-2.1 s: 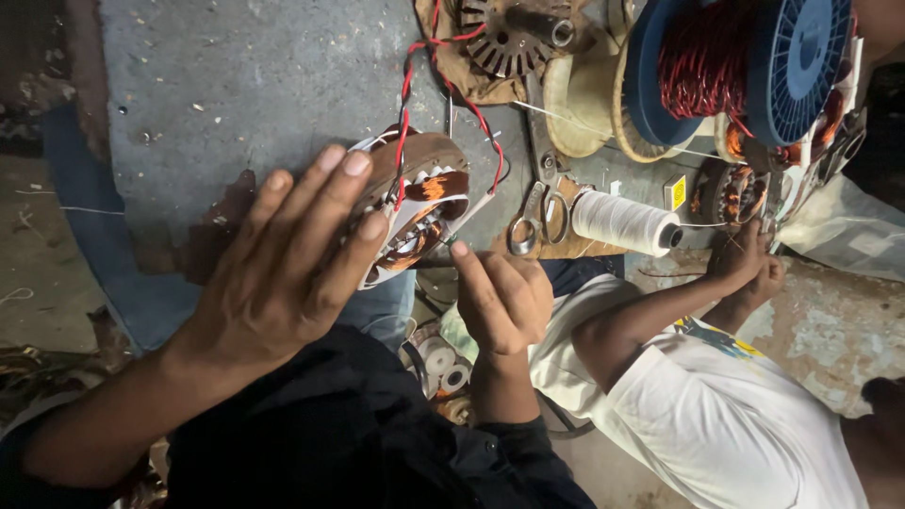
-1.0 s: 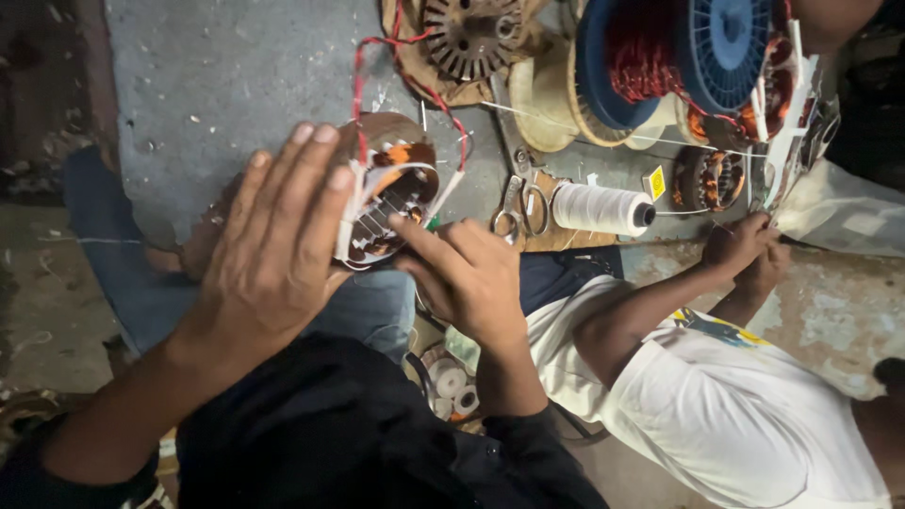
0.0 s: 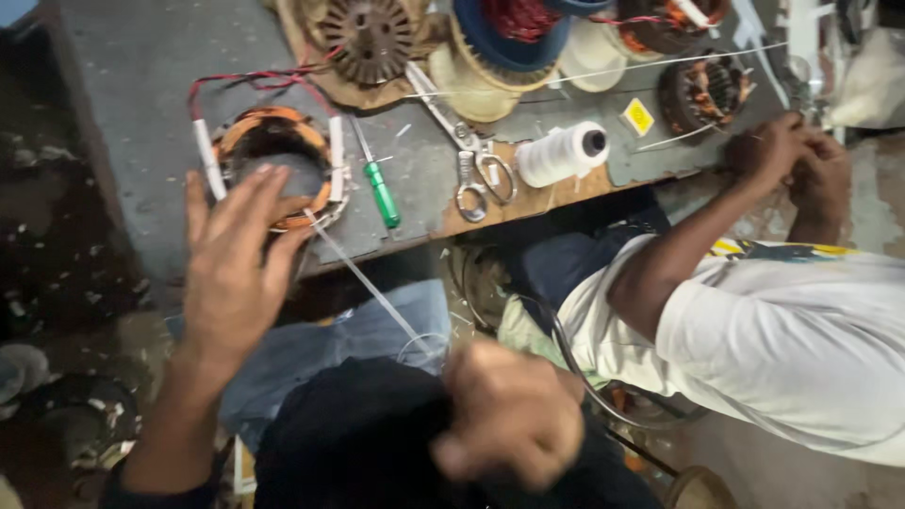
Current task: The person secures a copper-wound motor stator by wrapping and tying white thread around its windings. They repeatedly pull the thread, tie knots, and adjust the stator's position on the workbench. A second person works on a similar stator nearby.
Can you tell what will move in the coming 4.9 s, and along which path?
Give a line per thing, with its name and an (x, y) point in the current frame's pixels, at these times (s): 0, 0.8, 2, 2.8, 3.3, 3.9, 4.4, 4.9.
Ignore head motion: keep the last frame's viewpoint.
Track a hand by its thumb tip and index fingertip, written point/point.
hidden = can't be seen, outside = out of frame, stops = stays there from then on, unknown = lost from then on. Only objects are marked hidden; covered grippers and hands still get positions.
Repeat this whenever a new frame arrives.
copper-wound stator with red leads: (276, 170) (285, 177) (271, 165) (259, 159) stops
length of white lacing thread: (375, 294) (420, 326) (427, 368) (358, 319) (392, 317) (347, 314) (354, 302) (335, 327)
left hand: (307, 231)/(282, 173) (317, 231)/(294, 178) (316, 218)/(301, 190) (314, 248)/(307, 233) (284, 225)/(277, 198) (309, 243)/(305, 232) (304, 247)/(320, 227) (300, 249)/(314, 219)
right hand: (490, 457)/(466, 452) (581, 304)/(577, 253) (355, 273)/(367, 238) (349, 227)/(307, 206) (319, 220)/(311, 198) (306, 160)/(312, 149) (194, 86)/(246, 141) (330, 193)/(321, 182)

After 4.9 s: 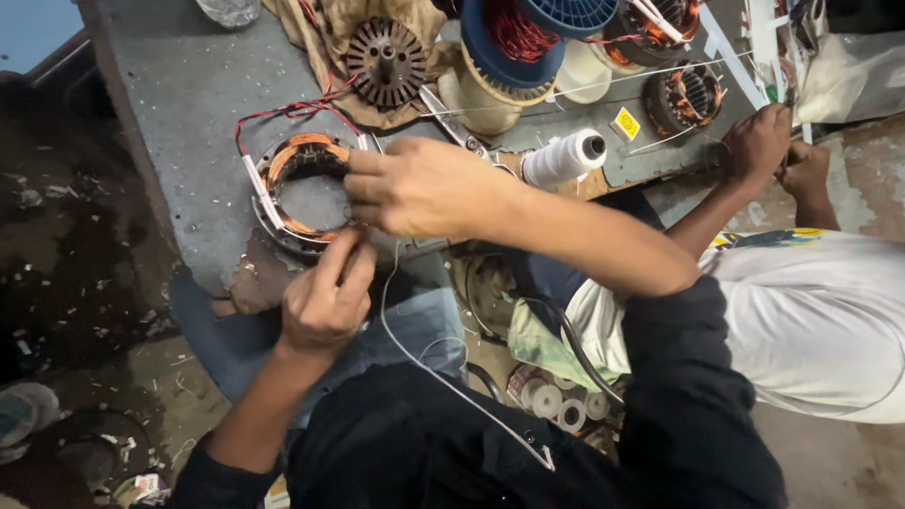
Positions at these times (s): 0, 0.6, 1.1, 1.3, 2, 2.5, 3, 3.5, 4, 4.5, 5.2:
length of white lacing thread: (392, 336) (433, 351) (438, 340) (416, 326) (404, 316) (435, 350) (432, 339) (411, 323) (411, 321) (405, 322) (454, 347)
left hand: (352, 269)/(366, 240) (355, 250)/(340, 231) (355, 246)/(342, 222) (354, 245)/(360, 229) (352, 260)/(367, 237) (343, 251)/(341, 237) (341, 257)/(328, 240) (349, 254)/(361, 235) (366, 265)/(372, 249) (357, 260)/(367, 235) (352, 239)/(346, 224)
right hand: (384, 216)/(375, 206) (372, 240)/(380, 228) (372, 237)/(372, 228) (377, 233)/(378, 221) (382, 224)/(364, 195) (363, 253)/(370, 240) (377, 236)/(376, 234) (379, 234)/(379, 221) (379, 226)/(365, 207) (372, 219)/(354, 199) (368, 243)/(373, 231)

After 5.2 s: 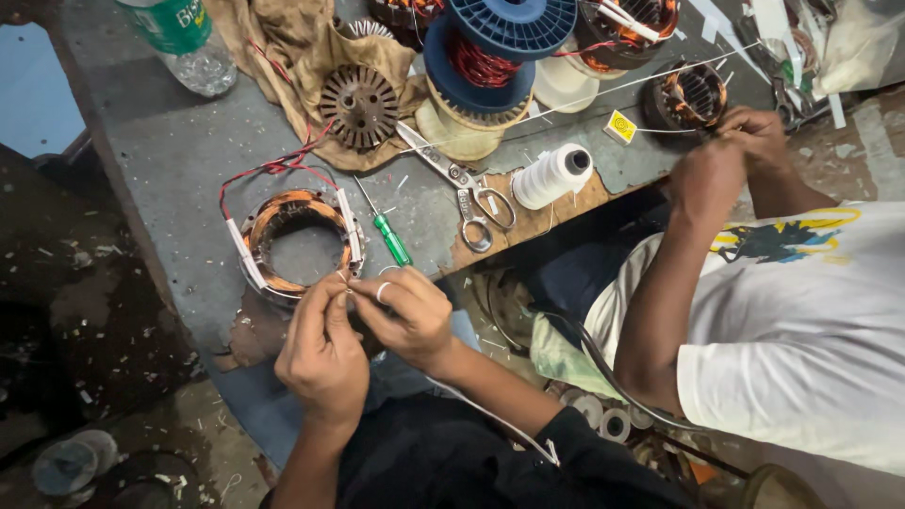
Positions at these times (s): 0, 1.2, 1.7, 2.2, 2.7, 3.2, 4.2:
copper-wound stator with red leads: (301, 246) (301, 246) (301, 246) (302, 241) (303, 241) (293, 248) (334, 247)
length of white lacing thread: (452, 392) (446, 395) (433, 382) (442, 373) (415, 349) (446, 357) hidden
left hand: (338, 290)/(331, 276) (368, 330)/(289, 315) (350, 293)/(346, 283) (340, 297)/(317, 276) (330, 291)/(331, 280) (343, 308)/(209, 252) (317, 286)/(282, 247)
right hand: (357, 292)/(359, 280) (363, 278)/(361, 270) (368, 285)/(356, 289) (375, 300)/(369, 278) (408, 330)/(399, 314) (412, 295)/(419, 266) (449, 255)/(436, 244)

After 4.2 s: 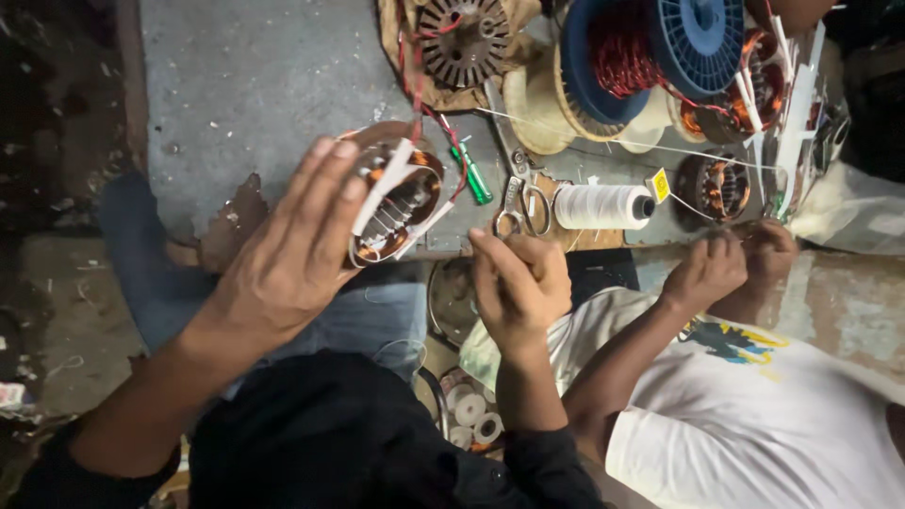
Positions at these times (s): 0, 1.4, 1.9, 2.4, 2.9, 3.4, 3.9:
copper-wound stator with red leads: (392, 194) (353, 156) (354, 163) (362, 161) (352, 163) stops
length of white lacing thread: hidden (412, 223) (403, 235) (397, 285) (458, 385) (404, 306) (404, 401)
left hand: (343, 225)/(351, 173) (345, 231)/(288, 60) (326, 239)/(269, 88) (358, 229)/(365, 212) (339, 222)/(342, 213) stops
right hand: (484, 249)/(487, 237) (401, 264)/(388, 247) (400, 263)/(371, 250) (433, 399)/(429, 394) outside (452, 357)/(445, 308) (383, 305)/(423, 263)

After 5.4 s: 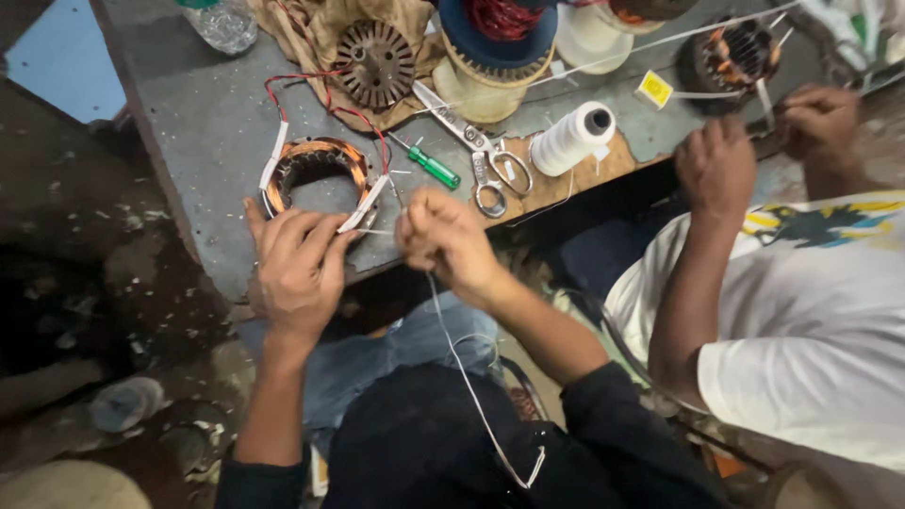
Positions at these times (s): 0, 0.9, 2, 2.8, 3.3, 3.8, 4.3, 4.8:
copper-wound stator with red leads: (320, 187) (310, 194) (309, 187) (305, 182) (313, 180) (302, 171) stops
length of white lacing thread: (450, 339) (403, 328) (394, 336) (389, 334) (467, 331) (444, 301) (411, 257) (358, 187)
thin metal lacing needle: (397, 195) (397, 195) (397, 195) (397, 195) (393, 174) (389, 151) (372, 171) (355, 191)
left hand: (352, 234)/(344, 219) (341, 237)/(336, 229) (348, 236)/(346, 219) (350, 230)/(345, 211) (358, 223)/(351, 210) (341, 217)/(319, 195) (343, 220)/(325, 193) (335, 233)/(338, 206)
right hand: (418, 201)/(419, 224) (383, 240)/(348, 217) (399, 228)/(358, 202) (409, 228)/(383, 208) (712, 116)/(714, 125) (398, 121)/(350, 115) (372, 131)/(328, 123) (391, 221)/(356, 212)

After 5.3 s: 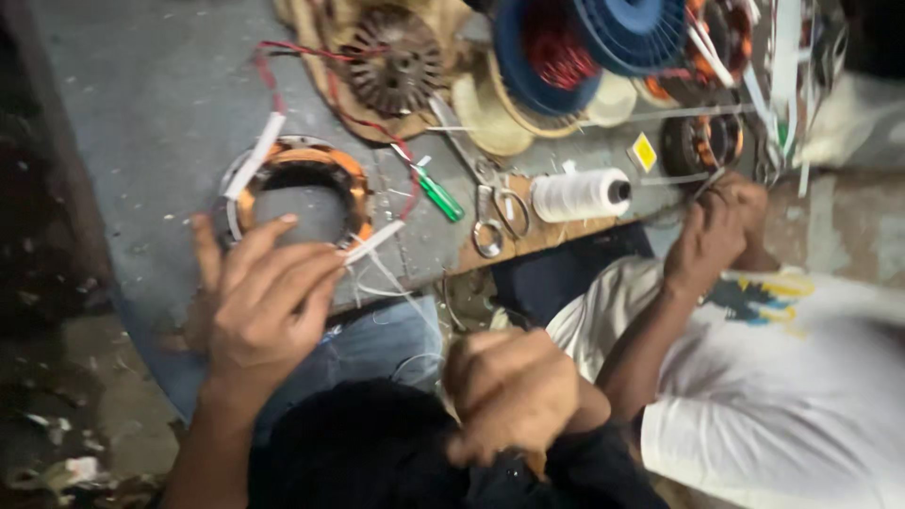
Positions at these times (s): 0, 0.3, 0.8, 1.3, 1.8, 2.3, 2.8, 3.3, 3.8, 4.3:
length of white lacing thread: (403, 294) (412, 364) (395, 327) (384, 400) (436, 385) (423, 371) (412, 368) (408, 378) (423, 384) (413, 392)
thin metal lacing needle: (369, 214) (390, 212) (427, 208) stops
left hand: (336, 272)/(337, 257) (330, 266)/(331, 258) (313, 275)/(315, 270) (317, 270)/(321, 262) (346, 257)/(333, 254) (339, 254)/(332, 260) (344, 252)/(328, 251) (326, 274)/(320, 266) (332, 274)/(324, 272) (327, 274)/(319, 274)
right hand: (618, 236)/(618, 233) (685, 225)/(697, 208) (489, 415)/(478, 367) (388, 335)/(378, 317) (373, 233)/(376, 224) (358, 265)/(364, 258) (366, 265)/(358, 260) (355, 291)/(338, 281) (358, 288)/(351, 296) (365, 296)/(352, 296)

